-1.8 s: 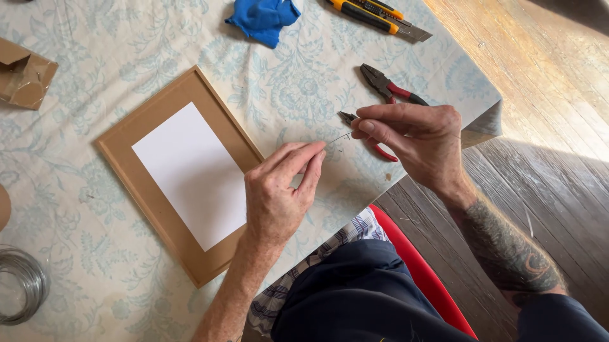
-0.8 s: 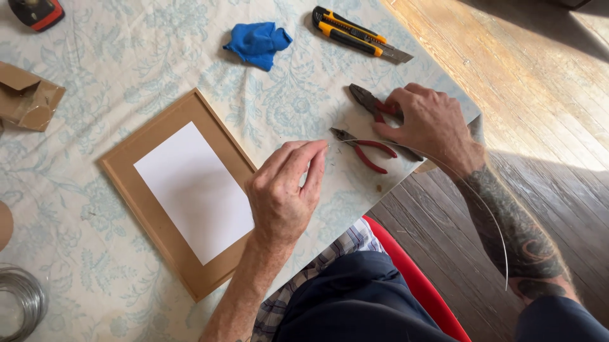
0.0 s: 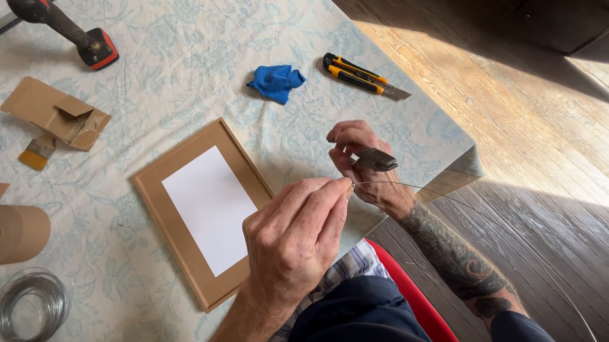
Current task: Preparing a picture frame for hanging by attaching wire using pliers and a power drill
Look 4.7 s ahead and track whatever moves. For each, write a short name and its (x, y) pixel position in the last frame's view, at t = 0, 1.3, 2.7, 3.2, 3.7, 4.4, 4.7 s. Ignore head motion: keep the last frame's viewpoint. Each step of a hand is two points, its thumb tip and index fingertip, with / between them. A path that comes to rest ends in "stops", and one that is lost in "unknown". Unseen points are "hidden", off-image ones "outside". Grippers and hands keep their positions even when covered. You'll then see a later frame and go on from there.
cut piece of silver wire: (495, 223) (485, 230) (486, 228) (437, 227) (434, 209) (406, 210) (420, 217)
large red and black pliers: (366, 157) (345, 160) (352, 173) (349, 180) (358, 182) (359, 174) (355, 177)
left hand: (345, 185)/(345, 180) (328, 203)/(342, 196) (347, 218)/(346, 214) (346, 221)/(348, 221) (356, 224)/(349, 219) (353, 227)/(357, 232) (352, 230)/(355, 238)
right hand: (335, 148)/(339, 141) (320, 134)/(326, 133) (317, 140)/(337, 156) (310, 151)/(328, 158) (319, 143)/(340, 161) (320, 141)/(339, 155) (318, 144)/(334, 155)

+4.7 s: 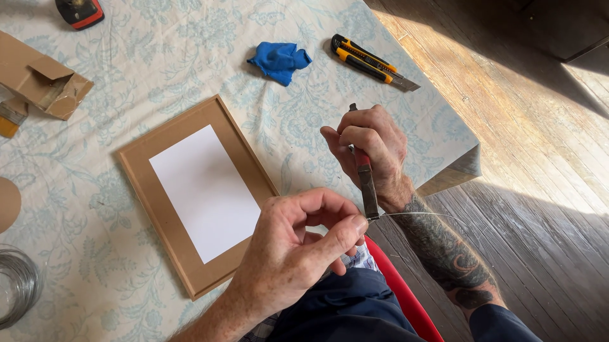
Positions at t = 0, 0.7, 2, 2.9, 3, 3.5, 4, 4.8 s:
cut piece of silver wire: (433, 214) (440, 225) (438, 212) (229, 219) (236, 277) (222, 236) (223, 227) (229, 251)
large red and black pliers: (364, 166) (362, 170) (362, 181) (387, 126) stops
left hand: (362, 223)/(362, 231) (359, 222)/(359, 235) (352, 229)/(352, 236) (194, 325)/(202, 329) (179, 333)/(192, 336) (175, 296)/(164, 294) (182, 298)/(171, 290) (193, 298)/(175, 282)
right hand: (327, 129)/(343, 141) (323, 134)/(341, 146) (328, 134)/(347, 159) (236, 324)/(223, 309) (222, 327)/(213, 322) (214, 263)/(199, 272) (210, 269)/(196, 274) (255, 252)/(233, 253)

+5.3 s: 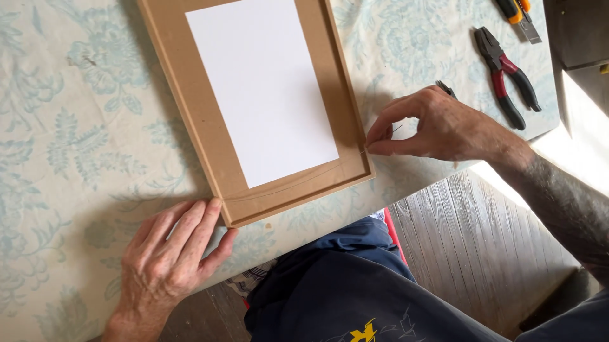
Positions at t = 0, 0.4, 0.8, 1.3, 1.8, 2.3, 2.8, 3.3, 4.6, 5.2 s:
cut piece of silver wire: (319, 174) (319, 177) (315, 179) (312, 179) (312, 179) (313, 178) (312, 178) hidden (405, 115) (420, 68)
small red-handled pliers: (446, 90) (446, 90) (446, 90) (446, 90) (446, 90) (446, 90) (446, 90) (446, 90) (488, 93) (412, 146)
left hand: (236, 225)/(215, 202) (236, 225)/(216, 201) (235, 226)/(216, 203) (234, 226)/(213, 202) (236, 225)/(215, 203) (237, 225)/(217, 202) (238, 225)/(218, 204) (242, 232)/(219, 206) (390, 120)/(397, 61) (416, 145)/(426, 103)
right hand: (375, 153)/(370, 149) (372, 150)/(373, 153) (375, 148)/(374, 154) (374, 145)/(371, 153) (376, 147)/(380, 153) (381, 145)/(380, 157) (380, 146)/(379, 157) (370, 140)/(385, 144) (491, 108)/(476, 102) (407, 166)/(396, 142)

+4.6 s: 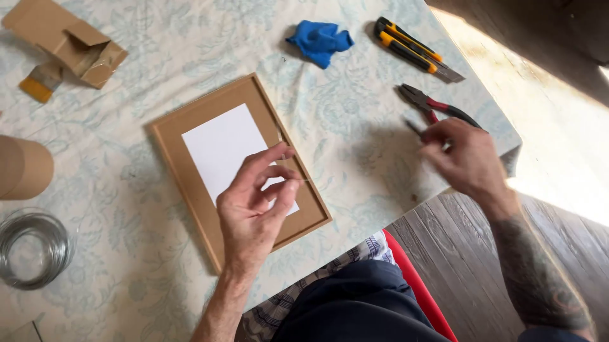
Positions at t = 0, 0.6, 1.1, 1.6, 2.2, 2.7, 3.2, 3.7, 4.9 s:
cut piece of silver wire: (303, 180) (310, 147) (309, 156) (309, 160) (298, 146) (309, 181) (324, 184) (327, 184) (332, 193)
small red-handled pliers: (425, 136) (335, 197) (334, 206) (333, 212) (312, 203) (309, 225) (298, 228) (297, 225) (295, 231)
left hand: (294, 185)/(284, 149) (305, 200)/(310, 171) (310, 196)/(311, 178) (306, 197)/(307, 179) (341, 204)/(331, 183) (331, 230)/(339, 234) (324, 241)/(329, 230) (320, 236)/(324, 229) (315, 239)/(323, 232)
right hand: (431, 148)/(420, 144) (330, 213)/(323, 196) (331, 222)/(325, 201) (327, 227)/(324, 208) (356, 203)/(305, 150) (313, 198)/(296, 189) (312, 200)/(305, 197) (306, 195)/(306, 199) (303, 209)/(298, 208)

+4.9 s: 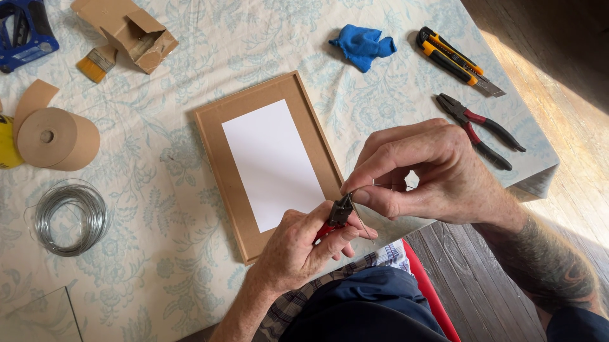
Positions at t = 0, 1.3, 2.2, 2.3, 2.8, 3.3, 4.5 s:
cut piece of silver wire: (376, 186) (345, 177) (358, 160) (357, 158) (393, 214) (422, 213) (357, 177)
small red-handled pliers: (336, 219) (291, 217) (312, 202) (316, 204) (334, 251) (350, 246) (322, 202)
left hand: (352, 230)/(358, 225) (306, 218)/(306, 220) (327, 207)/(321, 209) (329, 209)/(319, 219) (350, 255)/(339, 252) (364, 252)/(354, 231) (331, 210)/(322, 216)
right hand: (351, 196)/(346, 195) (419, 157)/(417, 163) (344, 205)/(340, 192) (339, 190)/(343, 187) (383, 200)/(362, 201) (331, 117)/(332, 113) (347, 192)/(340, 184)

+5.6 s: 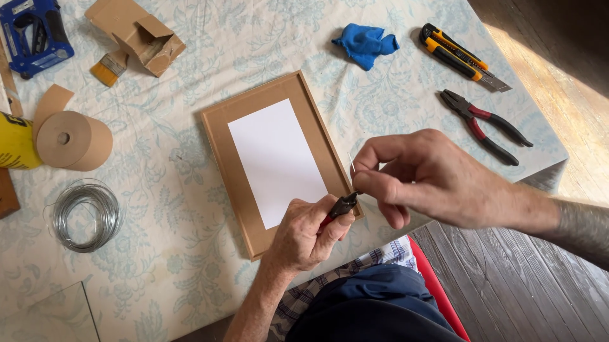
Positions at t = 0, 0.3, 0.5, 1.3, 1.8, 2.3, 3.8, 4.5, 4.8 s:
cut piece of silver wire: (355, 176) (375, 188) (376, 188) (381, 188) (355, 194) (360, 169) (356, 185) (363, 199) (365, 186)
small red-handled pliers: (338, 210) (332, 209) (333, 210) (334, 213) (333, 214) (331, 195) (336, 205) stops
left hand: (348, 217)/(344, 220) (344, 215)/(341, 223) (346, 218)/(343, 222) (344, 222)/(337, 226) (345, 221)/(340, 228) (340, 204)/(340, 214) (346, 215)/(345, 220) stops
right hand: (359, 185)/(364, 204) (375, 207)/(364, 178) (363, 200)/(354, 180) (369, 209)/(359, 216) (364, 205)/(354, 186) (354, 186)/(348, 159) (354, 177)/(359, 196) (369, 196)/(360, 207) (364, 216)/(360, 186)

